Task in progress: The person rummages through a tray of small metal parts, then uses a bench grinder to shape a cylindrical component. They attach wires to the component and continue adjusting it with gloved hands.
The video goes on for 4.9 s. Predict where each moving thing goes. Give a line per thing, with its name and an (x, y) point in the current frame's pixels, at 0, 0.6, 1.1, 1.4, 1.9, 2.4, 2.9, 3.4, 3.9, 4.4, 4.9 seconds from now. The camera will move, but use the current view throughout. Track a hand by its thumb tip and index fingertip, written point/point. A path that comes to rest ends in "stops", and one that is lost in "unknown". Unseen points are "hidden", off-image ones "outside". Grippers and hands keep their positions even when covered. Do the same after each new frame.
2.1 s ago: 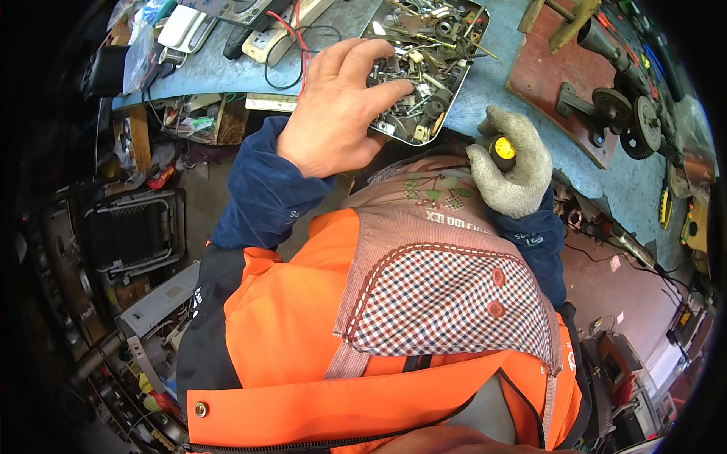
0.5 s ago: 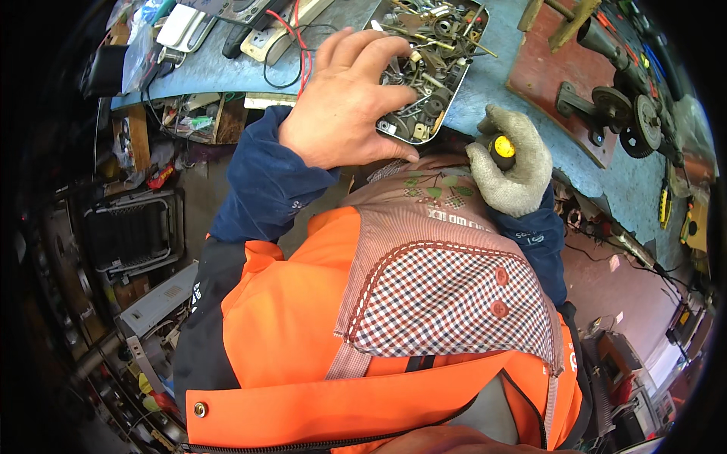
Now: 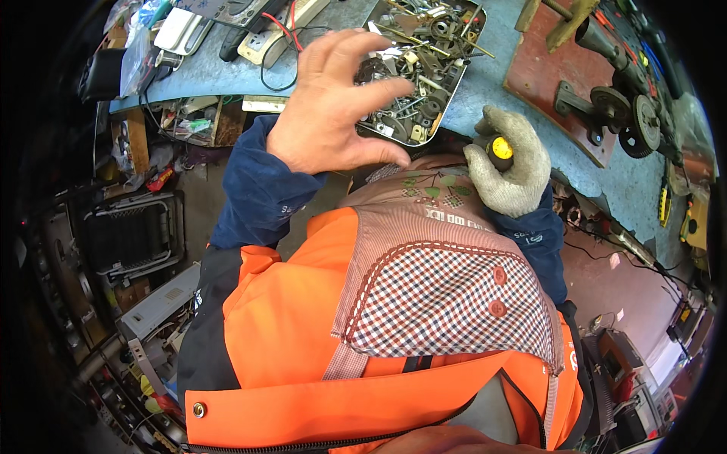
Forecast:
left hand: (401, 158)/(405, 90) (401, 157)/(428, 115) (397, 149)/(413, 111) (394, 147)/(410, 107) (397, 148)/(408, 101) (400, 147)/(399, 104) (400, 144)/(409, 106) (398, 145)/(421, 104) (398, 148)/(400, 109) (399, 146)/(418, 99) (396, 144)/(408, 102)

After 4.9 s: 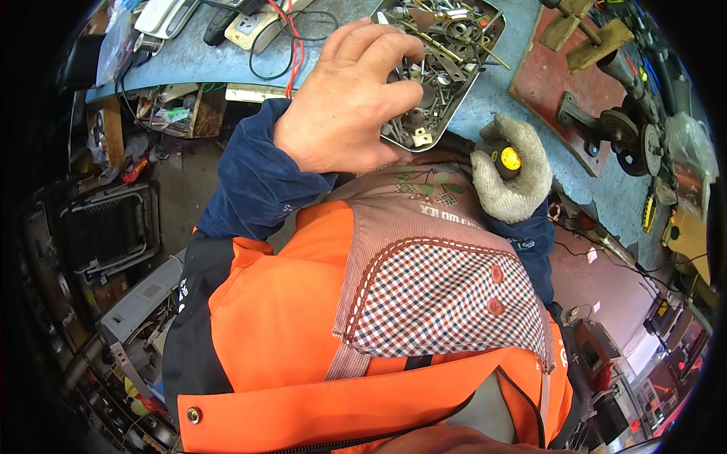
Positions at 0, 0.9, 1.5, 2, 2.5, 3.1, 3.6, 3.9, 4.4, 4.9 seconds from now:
flat L-shaped metal bracket: (445, 64) (445, 64) (445, 64) (445, 64) (445, 64) (445, 64) (445, 64) (445, 64) (444, 61) (438, 105)
left hand: (393, 143)/(411, 101) (393, 144)/(416, 81) (389, 147)/(413, 94) (387, 146)/(409, 99) (394, 147)/(410, 90) (390, 147)/(413, 85) (391, 147)/(400, 103) (390, 148)/(391, 105) (414, 166)/(413, 48) (421, 166)/(412, 82)

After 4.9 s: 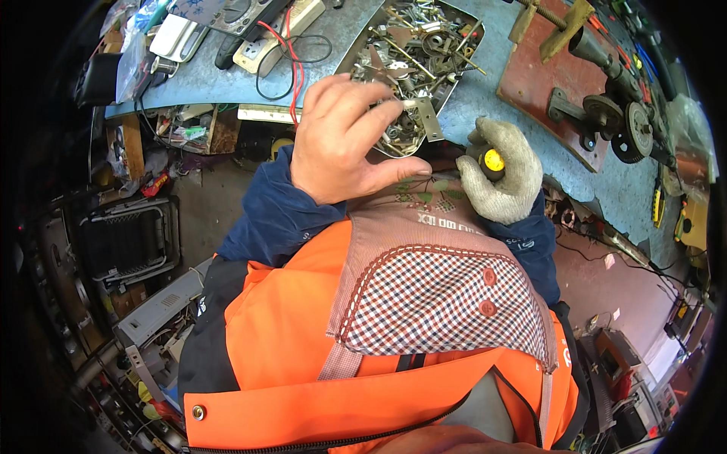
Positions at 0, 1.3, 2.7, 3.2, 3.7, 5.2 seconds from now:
screwdriver with yellow-capped black handle: (493, 162) (442, 167) (447, 172) stops
flat L-shaped metal bracket: (425, 113) (403, 121) stops
left hand: (416, 172)/(399, 94) (397, 188)/(398, 105) (398, 183)/(367, 102) (400, 162)/(382, 92) (405, 154)/(388, 90) (356, 95)/(367, 92)
right hand: (458, 163)/(474, 123) (414, 175)/(418, 129) (419, 186)/(420, 131) stops

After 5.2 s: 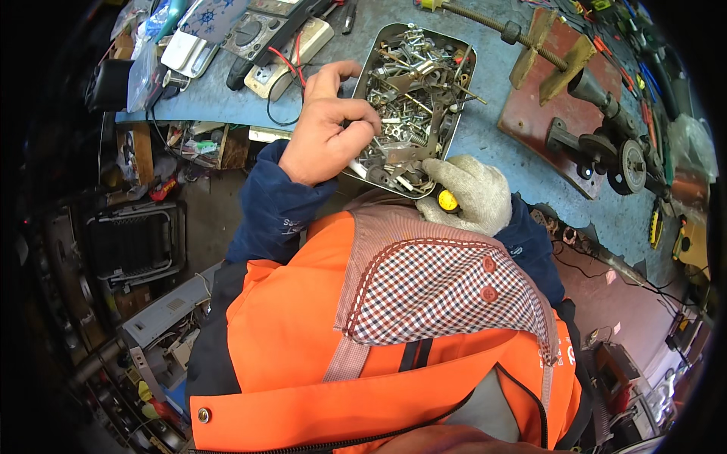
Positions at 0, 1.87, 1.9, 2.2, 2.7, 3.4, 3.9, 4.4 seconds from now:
left hand: (364, 126)/(374, 122) (381, 98)/(386, 74) (378, 99)/(385, 77) (378, 108)/(387, 61) (383, 123)/(374, 77) (372, 128)/(376, 113) (373, 130)/(374, 97) (366, 127)/(368, 110)

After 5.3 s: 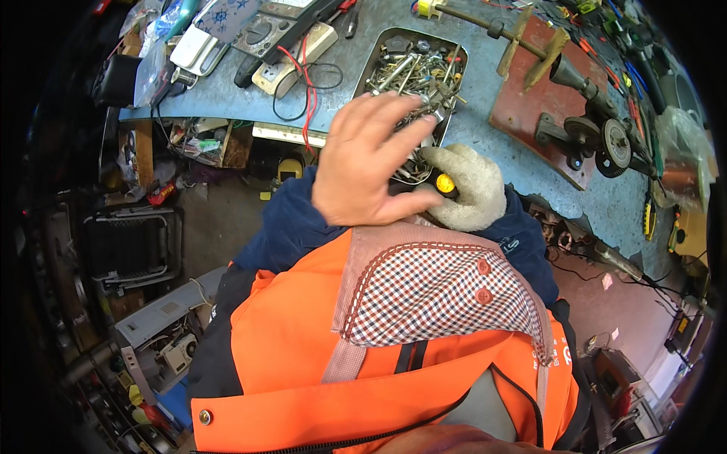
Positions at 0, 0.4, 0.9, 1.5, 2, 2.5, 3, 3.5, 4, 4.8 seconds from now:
screwdriver with yellow-capped black handle: (445, 184) (465, 184) (457, 178) stops
left hand: (437, 197)/(431, 121) (377, 157)/(389, 130) (372, 101)/(400, 91) (354, 90)/(377, 74) (391, 77)/(400, 67) (386, 88)/(386, 78) (374, 84)/(373, 76) (381, 95)/(396, 84) (370, 85)/(375, 78) (376, 65)/(385, 45)
right hand: (424, 199)/(422, 153) (434, 192)/(444, 153) (431, 181)/(439, 142) stops

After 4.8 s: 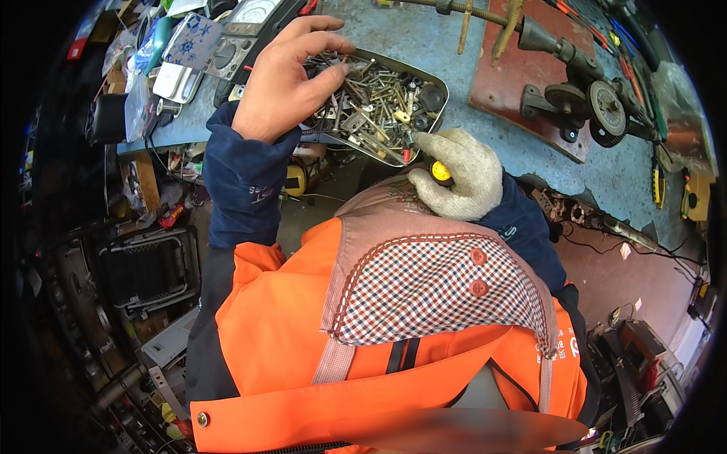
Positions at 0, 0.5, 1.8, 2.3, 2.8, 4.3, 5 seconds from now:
left hand: (341, 69)/(346, 47) (367, 90)/(373, 82) (380, 111)/(401, 93) (351, 131)/(365, 123) (381, 110)/(416, 97) (378, 89)/(402, 82) (351, 115)/(361, 110)

